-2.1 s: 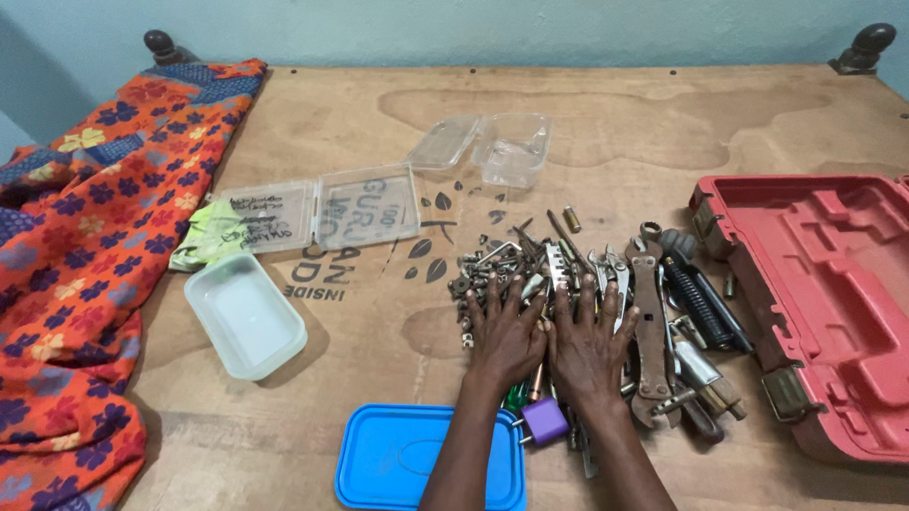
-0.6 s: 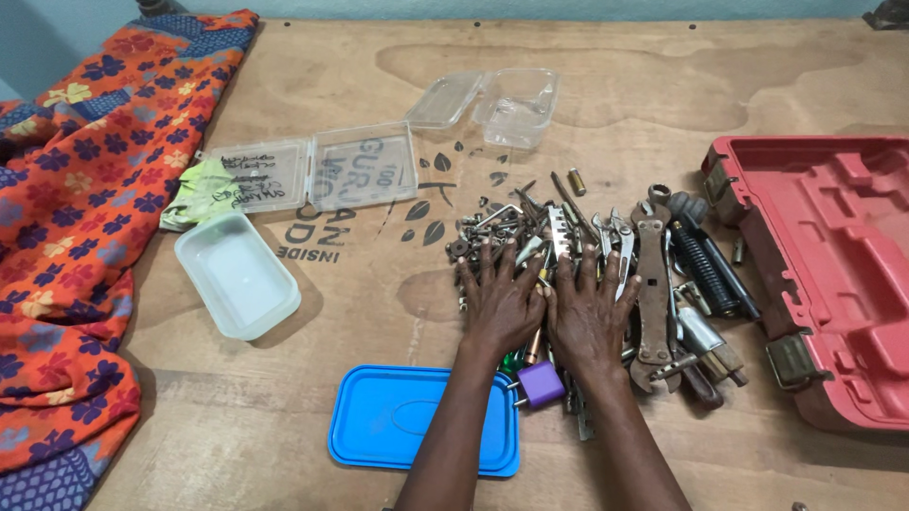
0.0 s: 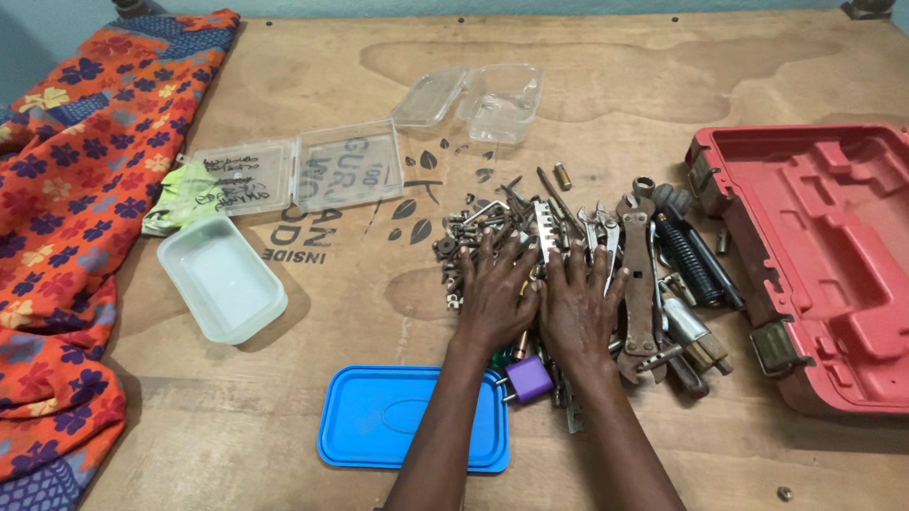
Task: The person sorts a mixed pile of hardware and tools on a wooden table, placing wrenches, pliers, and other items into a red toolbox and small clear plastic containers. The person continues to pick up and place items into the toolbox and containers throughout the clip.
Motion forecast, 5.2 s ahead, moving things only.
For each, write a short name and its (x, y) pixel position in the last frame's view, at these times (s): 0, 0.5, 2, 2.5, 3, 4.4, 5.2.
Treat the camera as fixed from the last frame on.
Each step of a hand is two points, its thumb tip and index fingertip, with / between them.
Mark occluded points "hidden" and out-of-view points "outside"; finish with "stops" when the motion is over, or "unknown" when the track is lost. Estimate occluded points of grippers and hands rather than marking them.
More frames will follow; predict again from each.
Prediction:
large rusty flat wrench: (638, 288) (638, 288) (641, 275) (740, 259) outside outside outside
long ring spanner: (655, 263) (655, 263) (655, 263) (655, 263) (655, 263) (655, 263) (673, 274)
left hand: (532, 288)/(535, 248) (560, 297)/(568, 255) (628, 280)/(633, 282) (721, 268)/(708, 278) outside outside (662, 279)/(666, 263)
right hand: (541, 283)/(554, 250) (575, 293)/(577, 248) (644, 327)/(647, 290) (736, 321)/(737, 293) outside outside (687, 307)/(675, 281)

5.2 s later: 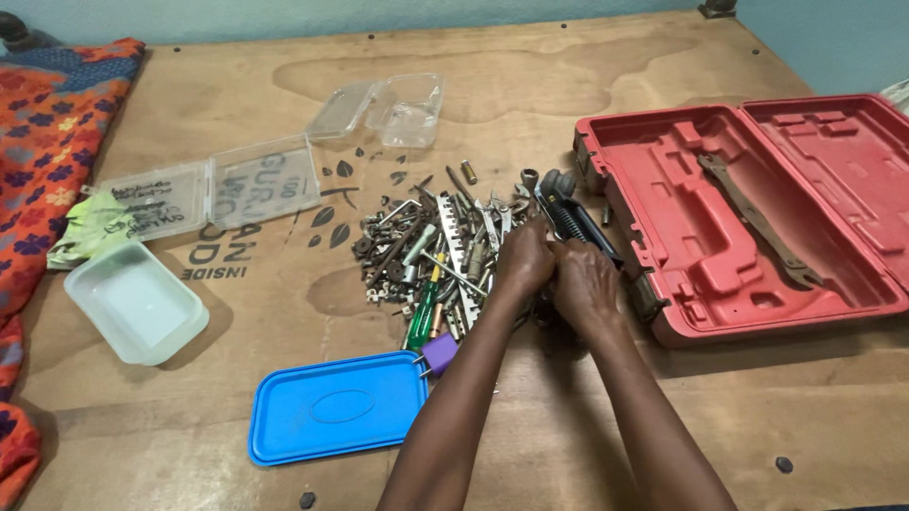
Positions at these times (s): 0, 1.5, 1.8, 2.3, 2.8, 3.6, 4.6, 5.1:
long ring spanner: (547, 238) (528, 219) (570, 194) (702, 189) (753, 187) (743, 199) (756, 214) (756, 214)
left hand: (543, 246)/(546, 232) (533, 224)/(536, 222) (575, 211)/(576, 205) (699, 218)/(708, 202) (760, 241)/(753, 199) (758, 245)/(759, 215) (663, 245)/(667, 207) (529, 255)/(529, 207)
right hand: (563, 266)/(552, 245) (547, 275)/(543, 235) (580, 261)/(585, 216) (705, 242)/(723, 221) (778, 227)/(779, 214) (770, 233)/(772, 229) (691, 235)/(693, 213) (555, 251)/(547, 240)

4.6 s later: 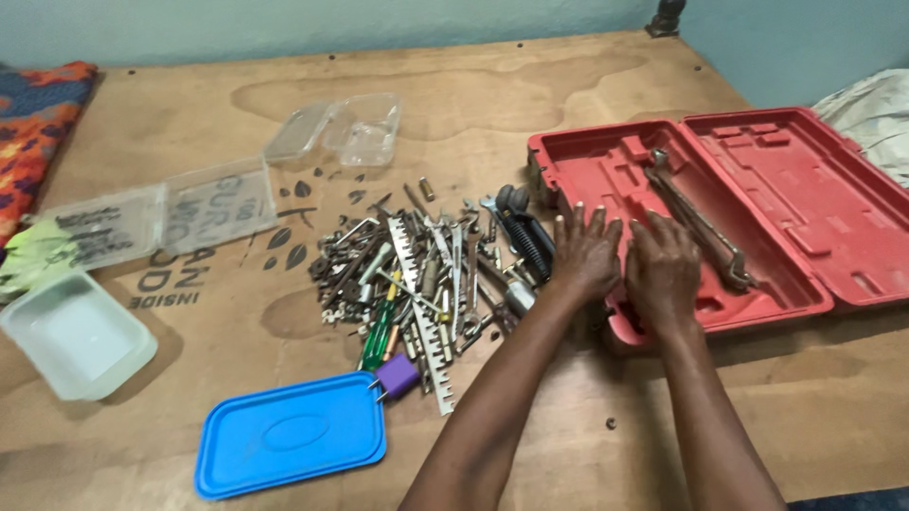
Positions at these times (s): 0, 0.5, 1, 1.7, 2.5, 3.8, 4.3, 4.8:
silver slip-joint pliers: (452, 263) (452, 263) (452, 263) (442, 252) (435, 136) (639, 188) (688, 198) (683, 209)
left hand: (612, 255)/(615, 217) (485, 267)/(484, 220) (438, 277)/(441, 256) (448, 273)/(442, 271) (435, 165)/(446, 170) (646, 220)/(638, 196) (659, 286)/(670, 231) (675, 280)/(678, 237)
right hand: (634, 244)/(635, 223) (505, 263)/(498, 252) (469, 298)/(473, 304) (473, 278)/(478, 260) (468, 211)/(474, 185) (651, 269)/(668, 237) (690, 247)/(700, 226) (692, 249)/(699, 239)

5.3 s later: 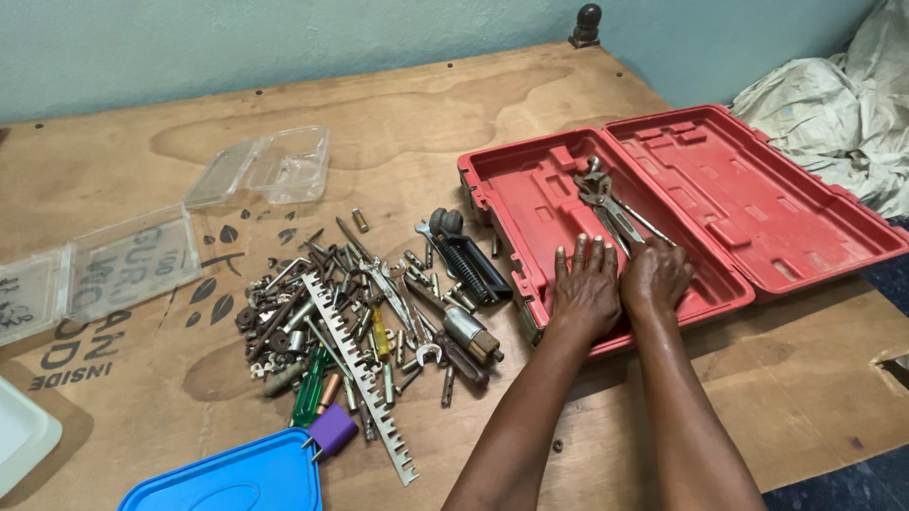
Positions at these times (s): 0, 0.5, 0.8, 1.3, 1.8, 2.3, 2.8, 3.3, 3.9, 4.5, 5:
toothed metal strip: (359, 376) (359, 376) (359, 376) (359, 376) (348, 374) (356, 375) (424, 307) (610, 236) (631, 211) (630, 215) (629, 234)
left hand: (613, 283)/(606, 243) (619, 286)/(609, 243) (600, 281)/(603, 246) (449, 290)/(445, 256) (350, 330)/(334, 300) (352, 325)/(336, 301) (431, 251)/(411, 218) (592, 269)/(597, 225) (618, 252)/(627, 216) (606, 258)/(606, 222) (514, 290)/(510, 243)
right hand: (638, 256)/(633, 250) (638, 250)/(638, 233) (614, 248)/(612, 232) (469, 282)/(464, 266) (381, 365)/(393, 361) (386, 381)/(391, 373) (432, 324)/(445, 297) (611, 268)/(618, 254) (653, 237)/(656, 237) (625, 232)/(628, 224) (521, 259)/(518, 253)

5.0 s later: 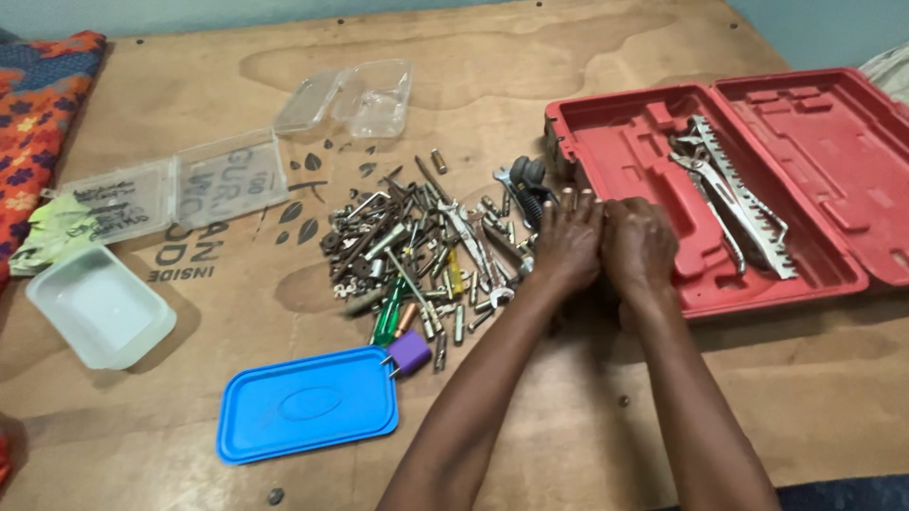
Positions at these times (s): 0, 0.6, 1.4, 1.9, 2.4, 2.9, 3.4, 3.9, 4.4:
black coil spring: (543, 218) (539, 212) (538, 217) (585, 170) (795, 152) (806, 162) (792, 166) stops
left hand: (595, 246)/(598, 198) (515, 252)/(520, 218) (529, 243)/(528, 211) (587, 213)/(588, 169) (764, 216)/(781, 158) (798, 208)/(799, 172) (793, 216)/(797, 182) (723, 216)/(722, 173) (578, 222)/(578, 183)
right hand: (612, 214)/(608, 208) (546, 243)/(550, 236) (547, 248)/(547, 232) (602, 204)/(609, 178) (811, 206)/(791, 180) (808, 190)/(807, 175) (823, 193)/(816, 174) (754, 196)/(742, 172) (593, 205)/(589, 181)

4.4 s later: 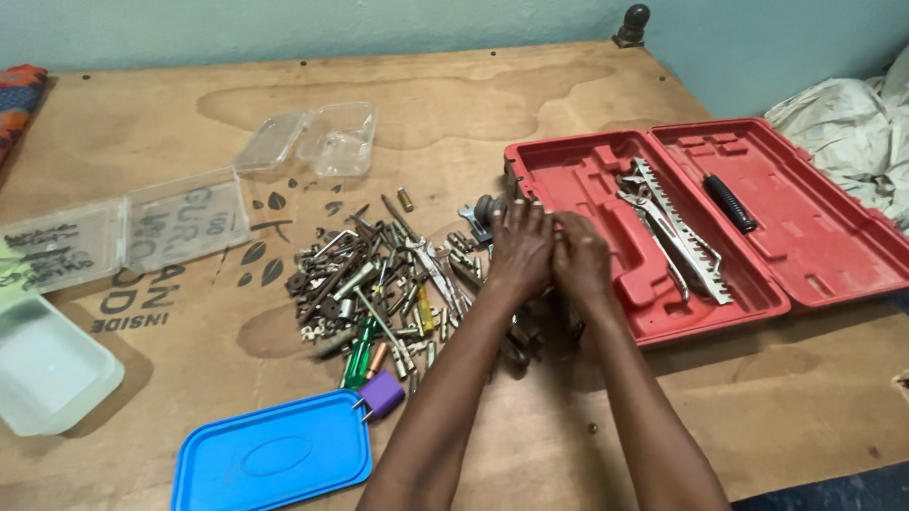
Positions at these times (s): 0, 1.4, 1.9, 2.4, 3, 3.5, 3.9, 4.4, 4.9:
black U-shaped handle: hidden (519, 233) (651, 190) (760, 174) (735, 214) (728, 210) stops
left hand: (548, 251)/(546, 214) (496, 247)/(507, 195) (628, 192)/(640, 165) (730, 184)/(765, 150) (734, 222)/(727, 205) (701, 231)/(701, 196) (619, 230)/(619, 193) (504, 233)/(507, 194) (492, 230)/(495, 193)
right hand: (563, 235)/(558, 213) (526, 264)/(512, 243) (653, 214)/(647, 197) (777, 205)/(783, 176) (748, 214)/(741, 207) (715, 225)/(714, 202) (635, 221)/(631, 198) (522, 239)/(517, 211) (500, 235)/(508, 202)

